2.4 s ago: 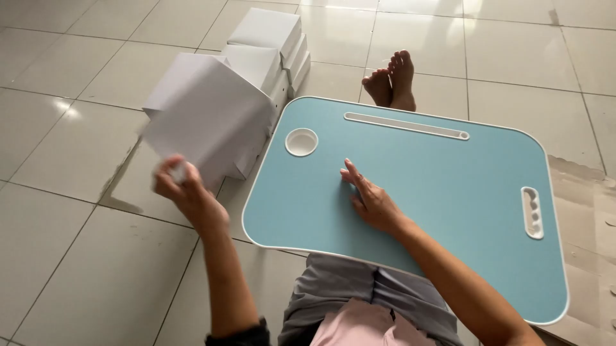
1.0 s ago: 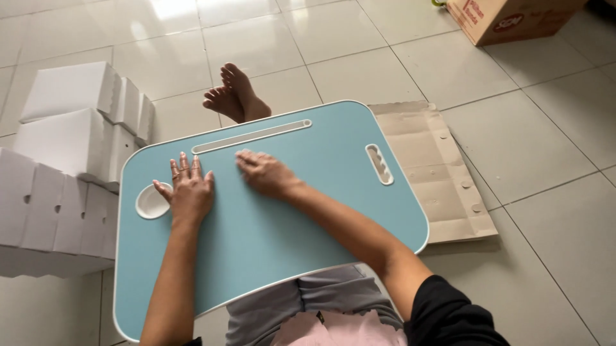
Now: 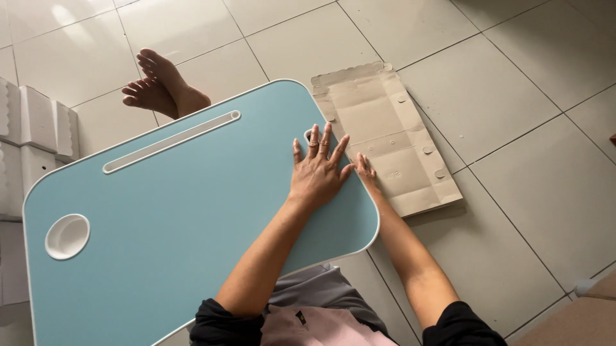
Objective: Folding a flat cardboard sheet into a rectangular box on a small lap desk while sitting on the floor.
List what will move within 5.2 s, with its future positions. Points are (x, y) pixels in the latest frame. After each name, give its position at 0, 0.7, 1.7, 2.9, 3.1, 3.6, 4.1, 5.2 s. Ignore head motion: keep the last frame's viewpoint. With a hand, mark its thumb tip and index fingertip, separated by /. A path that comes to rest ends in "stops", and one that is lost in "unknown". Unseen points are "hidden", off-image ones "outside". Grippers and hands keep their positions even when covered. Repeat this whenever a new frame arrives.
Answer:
die-cut cardboard sheet: (387, 142) (384, 141) (211, 201) (145, 233) (148, 231) (149, 229) (166, 219) (152, 212)
left hand: (355, 165)/(347, 137) (349, 167)/(342, 141) (179, 192)/(168, 164) (186, 300)/(175, 301) (183, 278)/(157, 261) (246, 292)/(231, 263) (234, 301)/(196, 268) (105, 209)/(57, 194)
right hand: (351, 165)/(358, 151) (370, 167)/(368, 165) (189, 204)/(178, 204) (291, 248)/(288, 246) (285, 227)/(280, 223) (232, 304)/(217, 263) (280, 285)/(264, 231) (263, 150)/(266, 131)

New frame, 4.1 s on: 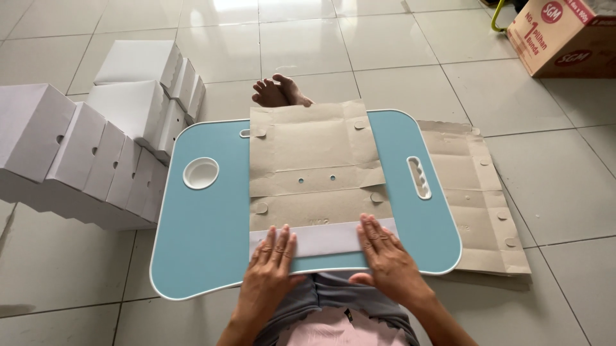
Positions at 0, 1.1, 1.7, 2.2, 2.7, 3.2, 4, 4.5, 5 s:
die-cut cardboard sheet: (318, 180) (320, 167) (320, 166) (317, 164) (318, 174) stops
left hand: (306, 278)/(294, 235) (258, 160)/(233, 138) (338, 192)/(341, 171) (336, 190)/(339, 169) (335, 191)/(335, 171) (311, 166)/(286, 154) (264, 147)/(261, 156) (317, 155)/(314, 139) (282, 156)/(278, 136)
right hand: (349, 281)/(359, 225) (384, 158)/(389, 145) (356, 159)/(347, 139) (321, 126)/(327, 110) (320, 138)/(329, 141) (321, 145)/(326, 148) (321, 146)/(320, 140) (321, 151)/(316, 140) (269, 145)/(275, 133)

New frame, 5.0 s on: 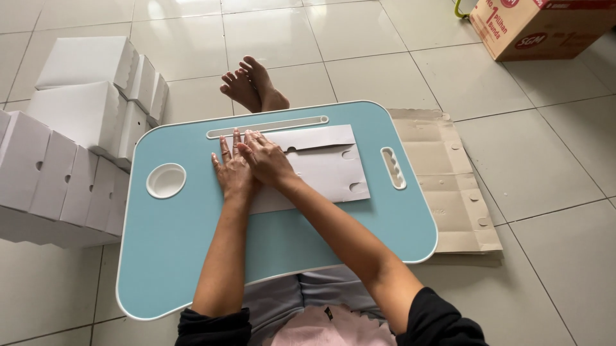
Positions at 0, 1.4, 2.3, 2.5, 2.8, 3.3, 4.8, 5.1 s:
left hand: (253, 156)/(248, 135) (244, 158)/(237, 139) (243, 157)/(235, 137) (248, 153)/(234, 136) (250, 154)/(244, 135) (308, 165)/(308, 143) (321, 160)/(318, 139) (297, 144)/(282, 123)
right hand: (238, 147)/(245, 133) (324, 143)/(327, 125) (333, 143)/(337, 126) (336, 140)/(339, 123) (336, 141)/(333, 126) (337, 146)/(328, 129) (334, 141)/(323, 126) (331, 141)/(322, 127)

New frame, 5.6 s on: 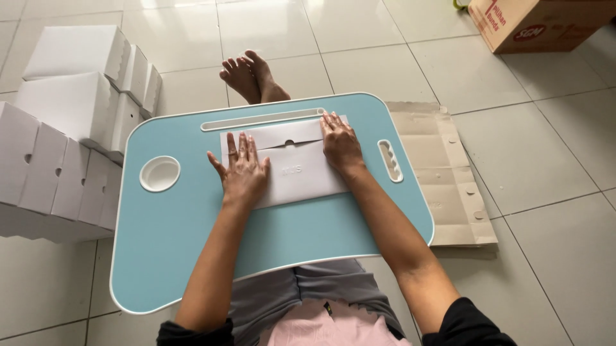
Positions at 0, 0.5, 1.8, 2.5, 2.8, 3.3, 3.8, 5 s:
die-cut cardboard sheet: (291, 163) (290, 162) (292, 161) (290, 163) (288, 165) (291, 165) (290, 166) (300, 194)
left hand: (268, 158)/(250, 139) (273, 202)/(255, 180) (282, 175)/(249, 149) (280, 170)/(274, 168) (280, 149)/(278, 150) (292, 149)/(284, 141) (266, 180)/(263, 145) (264, 266)/(249, 235)
right hand: (329, 133)/(321, 118) (329, 133)/(321, 118) (329, 132)/(322, 118) (321, 132)/(320, 130) (305, 143)/(310, 140) (301, 148)/(310, 142) (315, 157)/(326, 156) (334, 258)/(342, 219)

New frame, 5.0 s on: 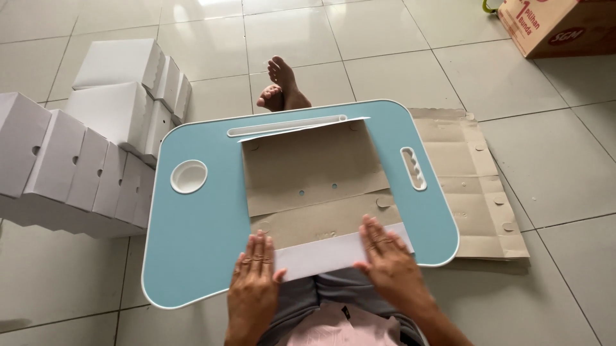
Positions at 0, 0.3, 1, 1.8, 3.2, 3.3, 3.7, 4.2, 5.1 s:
die-cut cardboard sheet: (321, 200) (326, 201) (317, 195) (308, 194) (305, 188) stops
left hand: (284, 271)/(269, 239) (280, 286)/(254, 249) (263, 278)/(258, 280) (270, 278)/(283, 261) (338, 307)/(349, 259) (338, 305)/(349, 259) (334, 304)/(348, 260) (233, 244)/(235, 214) (252, 193)/(244, 168)
right hand: (354, 266)/(362, 226) (384, 255)/(393, 212) (394, 247)/(393, 237) (394, 263)/(404, 231) (385, 201)/(372, 180) (383, 195)/(368, 174) (318, 199)/(319, 163) (310, 209)/(322, 170) (309, 210)/(321, 173)

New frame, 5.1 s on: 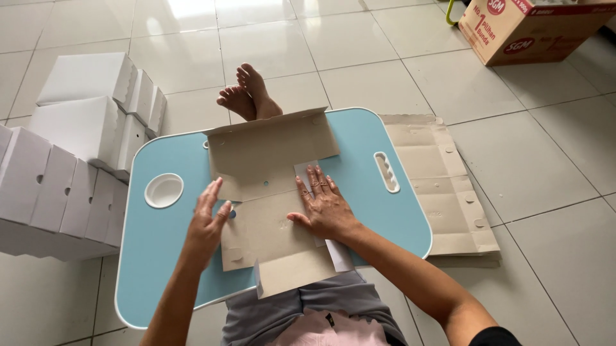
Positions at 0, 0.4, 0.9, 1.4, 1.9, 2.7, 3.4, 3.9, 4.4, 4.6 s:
die-cut cardboard sheet: (279, 196) (280, 195) (280, 196) (281, 194) (281, 196) (284, 205) (282, 209) (285, 208) stops
left hand: (228, 204)/(220, 178) (220, 195)/(217, 173) (264, 188)/(252, 164) (308, 202)/(301, 176) (316, 211)/(307, 178) (322, 226)/(314, 195) (324, 227)/(314, 199) (223, 163)/(207, 152) (219, 155)/(221, 141) (247, 162)/(250, 152)
right hand: (287, 217)/(298, 181) (287, 216)/(298, 180) (287, 214)/(297, 181) (304, 202)/(303, 177) (312, 189)/(309, 171) (331, 133)/(326, 122) (301, 150)/(297, 138) stops

